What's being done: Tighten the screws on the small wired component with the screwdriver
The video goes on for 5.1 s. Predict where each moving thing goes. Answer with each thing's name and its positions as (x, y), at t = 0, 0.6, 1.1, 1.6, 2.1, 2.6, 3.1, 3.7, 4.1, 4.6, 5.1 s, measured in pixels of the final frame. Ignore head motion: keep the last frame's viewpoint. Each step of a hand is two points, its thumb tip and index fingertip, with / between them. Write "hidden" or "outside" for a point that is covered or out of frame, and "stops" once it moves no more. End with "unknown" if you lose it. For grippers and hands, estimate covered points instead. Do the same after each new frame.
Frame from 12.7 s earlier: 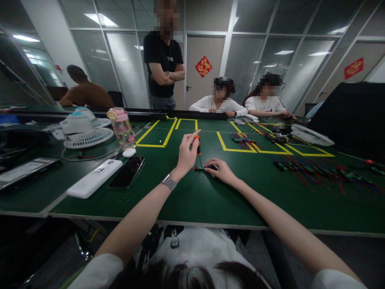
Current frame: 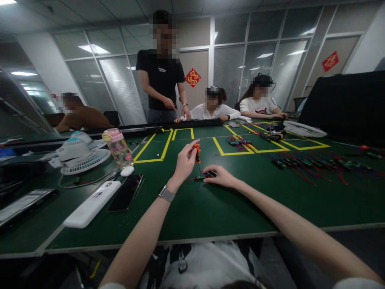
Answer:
left hand: (197, 149)/(200, 141) (204, 146)/(205, 141) (197, 144)/(199, 140) (200, 146)/(202, 142) (197, 145)/(200, 139) (194, 144)/(197, 138) (191, 144)/(194, 138) (192, 145)/(194, 139) (192, 145)/(193, 138) (194, 146)/(195, 140) (195, 146)/(196, 140)
right hand: (204, 182)/(201, 175) (203, 176)/(201, 174) (202, 174)/(200, 172) stops

